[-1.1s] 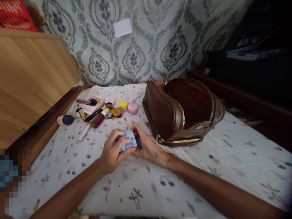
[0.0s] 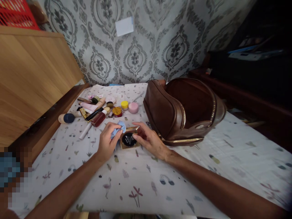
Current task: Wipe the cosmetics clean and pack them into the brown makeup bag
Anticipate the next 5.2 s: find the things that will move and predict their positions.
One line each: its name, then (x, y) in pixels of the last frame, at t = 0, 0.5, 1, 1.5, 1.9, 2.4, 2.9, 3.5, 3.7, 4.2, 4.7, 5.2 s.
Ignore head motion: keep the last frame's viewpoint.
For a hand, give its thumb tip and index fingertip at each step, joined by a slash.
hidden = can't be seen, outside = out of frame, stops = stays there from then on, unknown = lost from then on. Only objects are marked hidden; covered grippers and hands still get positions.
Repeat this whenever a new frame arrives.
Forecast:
blue cleaning cloth: (119, 130) (120, 128) (119, 131) (115, 130) (120, 126) (116, 131) (119, 123) (122, 127) (125, 127) (127, 131) (124, 138) (117, 136)
square gold powder compact: (130, 139) (132, 131) (131, 130) (130, 132) (132, 129) (130, 128) (132, 126) (130, 130) (132, 130) (134, 132) (130, 129) (131, 125)
left hand: (120, 129)/(121, 129) (125, 133)/(124, 122) (125, 132)/(123, 123) (120, 127)/(119, 123) (127, 135)/(124, 121) (120, 126)/(118, 123) (122, 129)/(122, 120) (121, 131)/(125, 124) (123, 132)/(127, 123) (125, 137)/(133, 129) (119, 143)/(126, 148) (116, 129)/(118, 132)
right hand: (133, 135)/(131, 126) (135, 129)/(137, 126) (136, 128)/(135, 123) (132, 132)/(135, 128) (135, 129)/(137, 123) (136, 129)/(138, 126) (134, 129)/(136, 122) (132, 133)/(132, 124) (132, 134)/(131, 123) (134, 135)/(130, 121) (133, 132)/(131, 124) (138, 128)/(137, 121)

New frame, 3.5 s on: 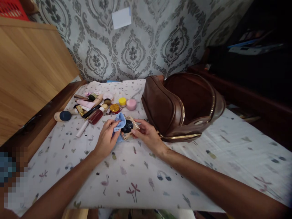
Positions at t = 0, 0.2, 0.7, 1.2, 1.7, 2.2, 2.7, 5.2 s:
blue cleaning cloth: (119, 124) (122, 124) (124, 128) (122, 136) (114, 133) (122, 127) (116, 128) (123, 133)
square gold powder compact: (128, 127) (130, 127) (131, 128) (128, 126) (129, 122) (134, 122) (133, 128) outside
left hand: (119, 128)/(123, 121) (121, 129)/(125, 120) (123, 135)/(131, 126) (116, 140)/(124, 145) (114, 126)/(116, 129) (121, 134)/(128, 131) (111, 129)/(115, 128) unknown
right hand: (130, 130)/(130, 121) (129, 131)/(129, 120) (132, 132)/(127, 118) (131, 129)/(129, 121) (135, 124)/(135, 118) (134, 123)/(129, 126) (133, 130)/(126, 127) outside

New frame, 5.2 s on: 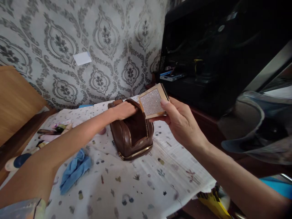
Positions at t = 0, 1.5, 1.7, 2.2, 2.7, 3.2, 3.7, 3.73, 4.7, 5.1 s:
right hand: (159, 97)/(152, 107) (132, 117)/(130, 110) (131, 116)/(131, 110) (130, 114)/(130, 110) (131, 114)/(130, 111) (130, 114)/(129, 112) (131, 115)/(130, 111) (132, 115)/(130, 111) (139, 113)/(136, 109) (139, 114)/(137, 108)

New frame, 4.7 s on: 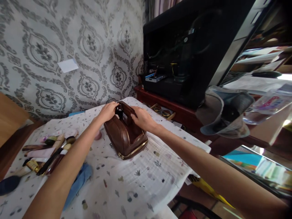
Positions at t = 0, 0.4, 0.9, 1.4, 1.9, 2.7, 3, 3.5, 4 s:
blue cleaning cloth: (79, 181) (79, 181) (79, 181) (83, 173) (79, 164) (91, 140) (85, 167) (73, 168) (85, 161)
round pink jar: (98, 135) (98, 135) (98, 135) (98, 135) (98, 135) (96, 149) (95, 154) (91, 160) hidden
left hand: (114, 107)/(120, 105) (114, 107)/(120, 104) (104, 117)/(107, 113) (88, 170)/(86, 160) (82, 156)/(85, 156) (96, 140)/(96, 133) (95, 160)/(95, 151) (81, 144)/(81, 140) (94, 151)/(97, 149)
right hand: (132, 114)/(128, 111) (132, 114)/(129, 110) (144, 116)/(139, 111) (109, 175)/(112, 176) (98, 161)/(93, 157) (101, 158)/(97, 147) (98, 166)/(95, 147) (97, 166)/(92, 152) (98, 164)/(93, 154)

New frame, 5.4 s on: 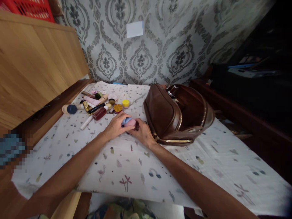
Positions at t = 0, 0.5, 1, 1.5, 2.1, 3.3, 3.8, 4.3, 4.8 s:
blue cleaning cloth: (125, 122) (123, 125) (122, 124) (121, 123) (124, 129) (124, 132) (122, 134) stops
left hand: (133, 126)/(131, 119) (129, 129)/(127, 123) (129, 130)/(133, 130) (124, 123)/(127, 121) (132, 134)/(129, 116) (129, 132)/(127, 121) (130, 130)/(129, 128) (129, 125)/(124, 130) (124, 121)/(118, 129)
right hand: (127, 130)/(130, 124) (128, 130)/(130, 123) (130, 131)/(130, 123) (126, 131)/(129, 122) (125, 125)/(129, 118) (124, 127)/(128, 123) (126, 127)/(132, 115) stops

